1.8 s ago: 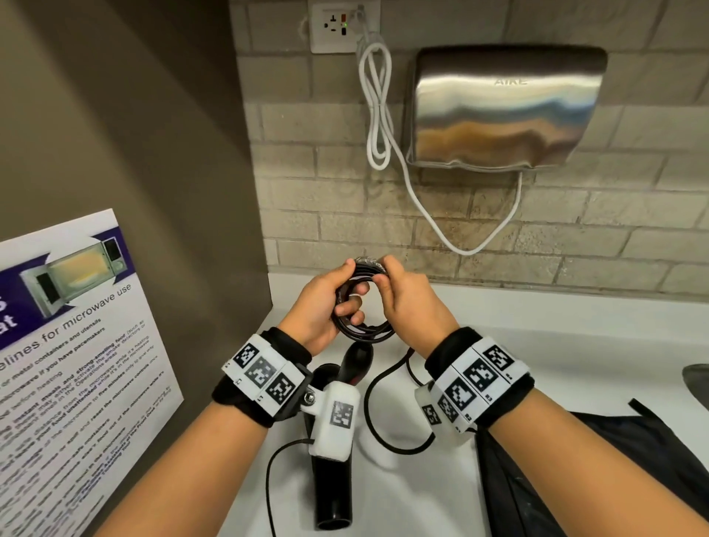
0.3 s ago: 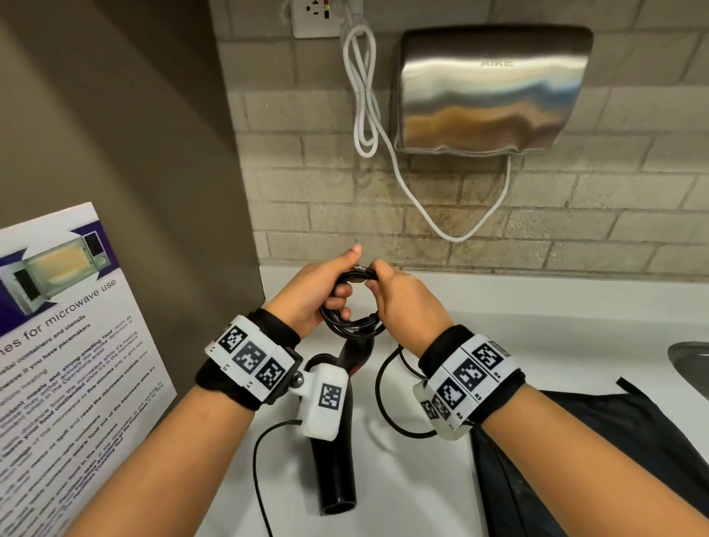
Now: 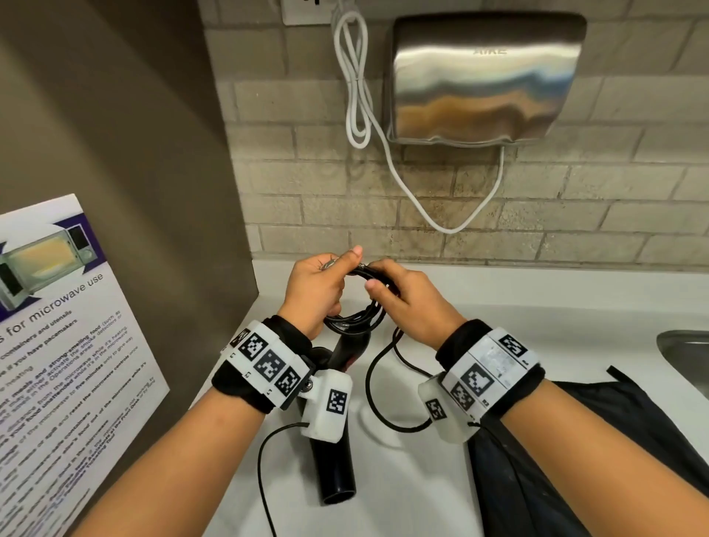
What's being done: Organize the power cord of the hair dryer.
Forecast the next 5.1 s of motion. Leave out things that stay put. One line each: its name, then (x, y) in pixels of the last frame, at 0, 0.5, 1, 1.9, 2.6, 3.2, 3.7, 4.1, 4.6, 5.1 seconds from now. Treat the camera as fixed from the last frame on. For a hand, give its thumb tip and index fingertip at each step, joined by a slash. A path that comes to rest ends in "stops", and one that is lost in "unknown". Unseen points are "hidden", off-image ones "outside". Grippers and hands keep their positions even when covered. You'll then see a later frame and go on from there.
black hair dryer with power cord: (347, 352) (346, 358) (345, 352) (352, 341) (349, 351) (335, 356) (339, 364) (340, 371) (339, 365) (354, 356)
left hand: (358, 247)/(347, 271) (353, 252)/(344, 276) (351, 247)/(337, 273) (376, 246)/(383, 249) (344, 236)/(354, 246) (333, 250)/(342, 264) (361, 268)/(364, 283) (343, 249)/(360, 266) (343, 257)/(344, 264) (353, 239)/(362, 253)
right hand: (366, 276)/(359, 274) (459, 375)/(449, 365) (435, 324)/(437, 322) (414, 328)/(413, 300) (453, 339)/(433, 326) (392, 379)/(376, 387) (366, 273)/(345, 248) (351, 312)/(342, 278) (414, 269)/(430, 251) (369, 295)/(381, 296)

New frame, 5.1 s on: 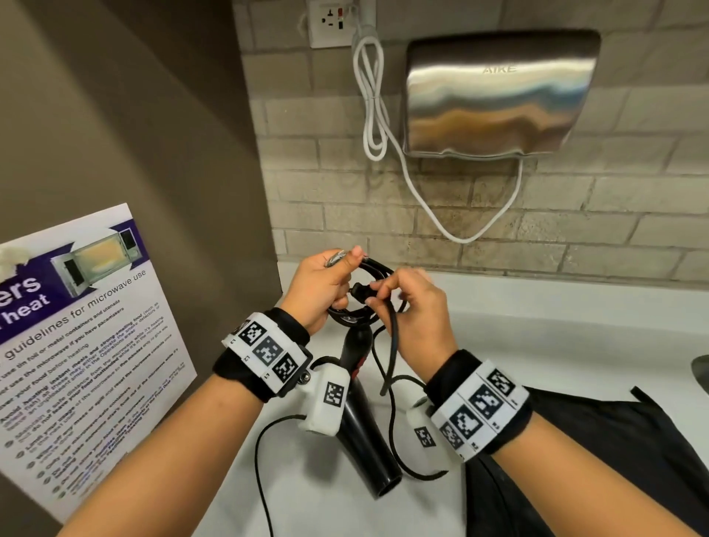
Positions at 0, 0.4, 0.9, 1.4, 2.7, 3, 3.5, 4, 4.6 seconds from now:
black hair dryer with power cord: (353, 354) (351, 359) (348, 360) (346, 360) (333, 360) (335, 361) (329, 354) (329, 355) (337, 355)
left hand: (358, 247)/(366, 260) (370, 262)/(375, 275) (376, 280)/(371, 299) (343, 266)/(345, 287) (306, 246)/(312, 271) (310, 248)/(312, 275) (291, 238)/(295, 266) (298, 241)/(298, 269) (307, 240)/(314, 268)
right hand: (370, 299)/(379, 301) (372, 291)/(354, 256) (364, 312)/(370, 298) (439, 278)/(447, 291) (347, 319)/(333, 309) (401, 285)/(386, 284) (422, 304)/(409, 294) (359, 289)/(361, 269) (366, 286)/(365, 300)

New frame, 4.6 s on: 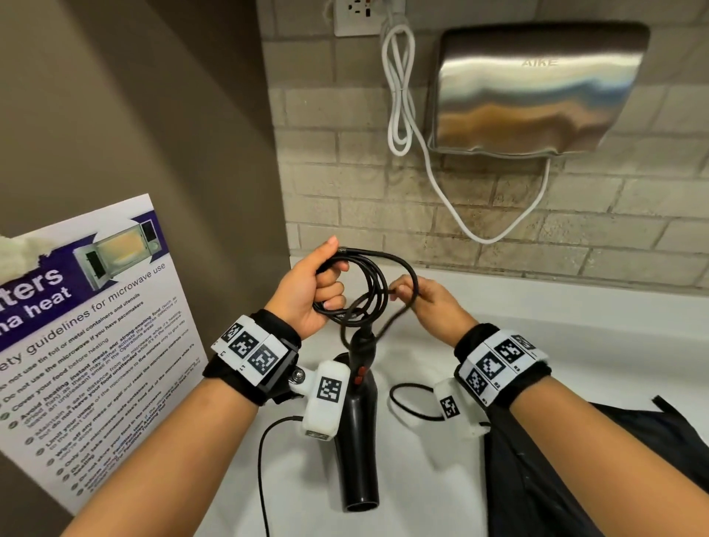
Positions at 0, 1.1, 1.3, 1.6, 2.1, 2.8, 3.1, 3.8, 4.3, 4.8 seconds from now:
black hair dryer with power cord: (361, 357) (364, 354) (368, 355) (370, 358) (368, 358) (369, 364) (377, 363) stops
left hand: (333, 237)/(342, 267) (336, 234)/(346, 264) (340, 237)/(353, 267) (342, 237)/(356, 277) (346, 230)/(364, 270) (351, 249)/(358, 275) (359, 244)/(368, 276) (352, 233)/(377, 271) (353, 231)/(377, 264) (368, 248)/(373, 258)
right hand: (390, 286)/(389, 300) (384, 269)/(383, 269) (373, 289)/(380, 276) (377, 276)/(355, 269) (374, 291)/(369, 279) (403, 282)/(390, 283) (411, 260)/(411, 278) (406, 264)/(402, 251) (392, 258)/(403, 268) (403, 261)/(411, 264)

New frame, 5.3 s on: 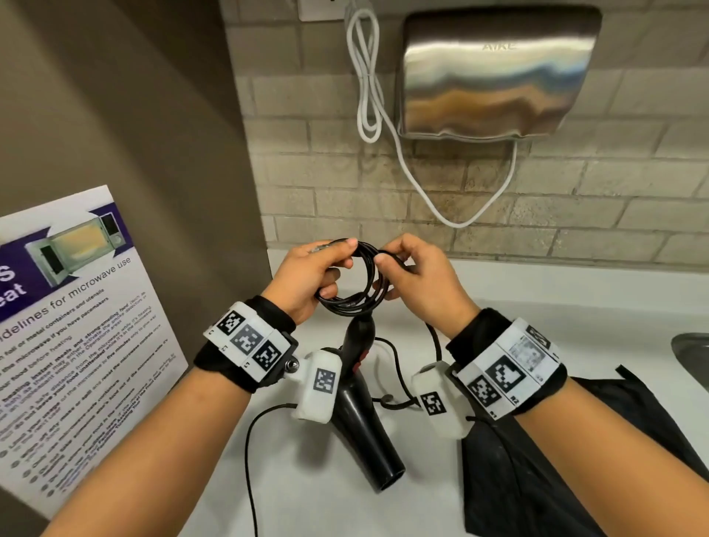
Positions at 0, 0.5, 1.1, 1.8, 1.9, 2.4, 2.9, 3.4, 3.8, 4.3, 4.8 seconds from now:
left hand: (352, 241)/(355, 251) (338, 242)/(342, 251) (324, 231)/(333, 251) (327, 227)/(339, 249) (330, 229)/(341, 250) (346, 237)/(347, 266) (345, 236)/(355, 257) (341, 236)/(355, 260) (348, 246)/(360, 266) (314, 237)/(325, 255) (330, 240)/(344, 257)
right hand: (376, 252)/(378, 259) (440, 403)/(427, 385) (426, 313)/(425, 322) (454, 271)/(446, 262) (437, 272)/(433, 264) (381, 278)/(394, 273) (374, 277)/(384, 271) (363, 314)/(354, 299) (403, 274)/(387, 267) (375, 341)/(361, 328) (404, 293)/(395, 286)

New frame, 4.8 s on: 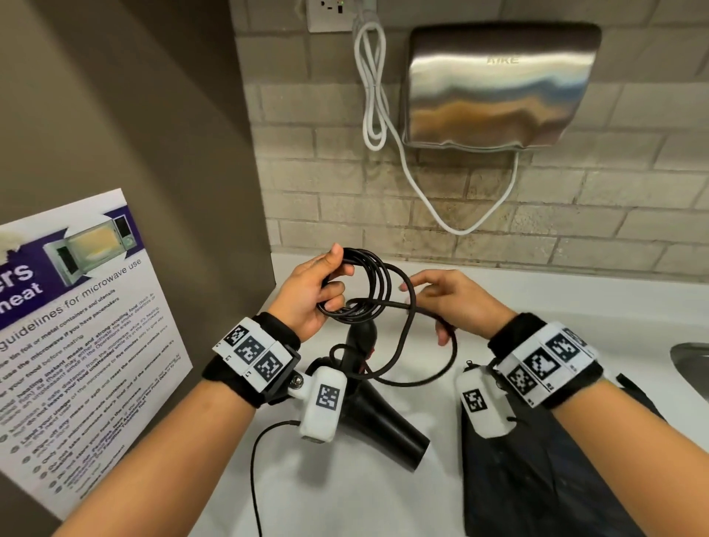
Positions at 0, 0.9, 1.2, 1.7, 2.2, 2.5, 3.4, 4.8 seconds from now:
black hair dryer with power cord: (357, 349) (360, 348) (357, 349) (342, 353) (354, 354) (355, 354) (354, 349) (366, 352)
left hand: (336, 245)/(349, 262) (344, 244)/(354, 265) (339, 244)/(349, 264) (298, 239)/(299, 261) (318, 247)/(327, 267) (324, 246)/(336, 265) (318, 237)/(331, 258) (340, 250)/(359, 261)
right hand: (407, 298)/(399, 290) (360, 298)/(351, 306) (383, 260)/(381, 263) (497, 252)/(492, 253) (396, 282)/(380, 261) (366, 274)/(354, 277) (407, 270)/(394, 264) (354, 280)/(363, 271)

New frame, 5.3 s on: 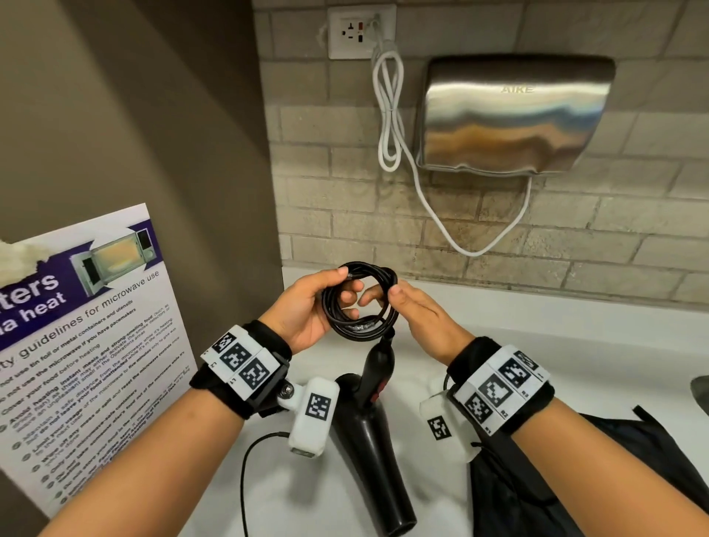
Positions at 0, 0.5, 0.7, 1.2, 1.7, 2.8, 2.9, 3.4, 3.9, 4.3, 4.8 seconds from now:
black hair dryer with power cord: (376, 371) (377, 371) (374, 371) (371, 372) (371, 366) (368, 371) (367, 370) (372, 363) (361, 362) (349, 363) (351, 357)
left hand: (349, 270)/(361, 279) (341, 293)/(378, 279) (359, 283)/(383, 280) (351, 273)/(372, 277) (364, 279)/(368, 292) (362, 272)/(371, 284) (360, 274)/(371, 283) (365, 269)/(370, 264) (338, 251)/(343, 247) (323, 252)/(329, 247) (339, 253)/(347, 250)
right hand: (384, 285)/(360, 298) (376, 310)/(375, 298) (372, 314)/(381, 316) (399, 272)/(402, 287) (387, 270)/(392, 276) (376, 259)/(371, 262) (387, 271)/(374, 268) (469, 362)/(459, 360) (429, 366)/(429, 348) (455, 374)/(448, 377) (421, 372)/(413, 370)

